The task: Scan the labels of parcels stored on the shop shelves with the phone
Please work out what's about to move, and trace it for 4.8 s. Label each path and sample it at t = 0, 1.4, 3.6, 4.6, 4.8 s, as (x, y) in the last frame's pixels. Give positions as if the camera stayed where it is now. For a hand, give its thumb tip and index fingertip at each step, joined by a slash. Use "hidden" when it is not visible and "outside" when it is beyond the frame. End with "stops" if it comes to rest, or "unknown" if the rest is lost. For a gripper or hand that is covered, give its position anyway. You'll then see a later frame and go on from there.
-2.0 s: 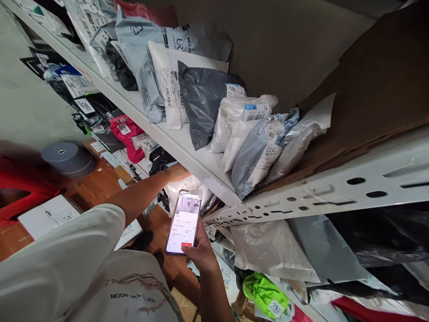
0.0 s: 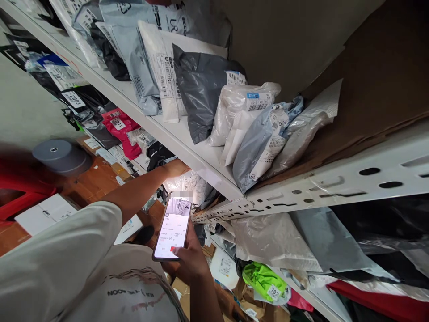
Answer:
smartphone: (172, 228) (176, 250) (167, 201) (186, 215) (188, 215)
white plastic mailer parcel: (181, 183) hidden (188, 193) (189, 181) (185, 180)
right hand: (173, 253)/(178, 214) (182, 264)/(185, 239) (164, 198)/(166, 195) (199, 222)/(193, 209) unknown

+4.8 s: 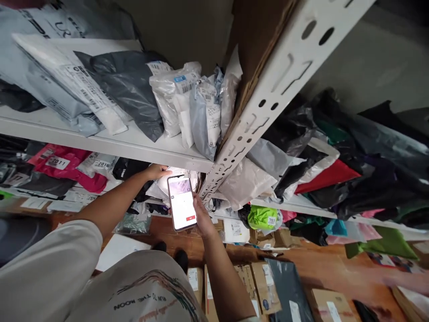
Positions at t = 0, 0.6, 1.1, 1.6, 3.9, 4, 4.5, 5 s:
smartphone: (182, 205) (188, 202) (188, 202) (190, 203) hidden (190, 204) (188, 214) (188, 218)
white plastic mailer parcel: (166, 182) (167, 184) (167, 185) (168, 184) (172, 183) (173, 180) (176, 183) (176, 184)

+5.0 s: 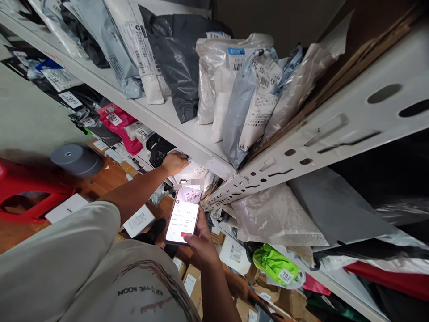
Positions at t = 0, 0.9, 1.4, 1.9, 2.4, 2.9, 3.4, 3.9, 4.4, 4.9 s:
smartphone: (184, 215) (181, 219) (181, 220) (179, 221) stops
right hand: (183, 238)/(190, 204) (180, 240)/(186, 208) stops

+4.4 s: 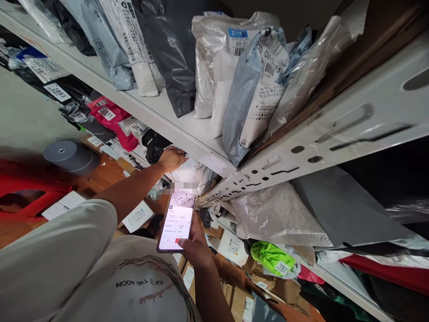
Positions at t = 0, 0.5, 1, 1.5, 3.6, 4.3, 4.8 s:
smartphone: (176, 222) (176, 221) (176, 221) (175, 221) (173, 233) stops
right hand: (177, 243)/(182, 208) (176, 242)/(183, 207) (176, 242)/(182, 207) (175, 243)/(182, 208) (187, 207)/(176, 206) (175, 227)/(183, 210) (156, 252)/(181, 215)

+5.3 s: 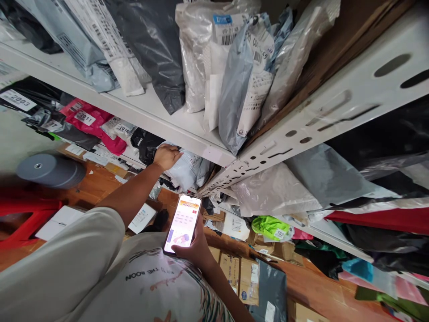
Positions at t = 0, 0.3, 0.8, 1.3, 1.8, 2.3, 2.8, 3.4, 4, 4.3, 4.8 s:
right hand: (173, 246)/(189, 210) (179, 242)/(188, 210) (185, 234)/(189, 213) (195, 213)/(187, 211) (195, 215)/(190, 208) (193, 219)/(191, 210) (191, 222)/(191, 211) (191, 222)/(191, 212) (187, 220)/(190, 209) (188, 219)/(190, 210) (190, 217)/(191, 209)

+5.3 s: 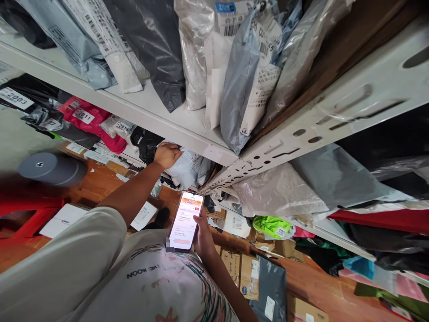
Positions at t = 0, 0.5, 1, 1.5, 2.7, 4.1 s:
right hand: (192, 216)/(193, 207) (184, 219)/(189, 203) (189, 218)/(191, 205) (191, 212)/(191, 204) (189, 224)/(191, 205) (192, 211)/(190, 204)

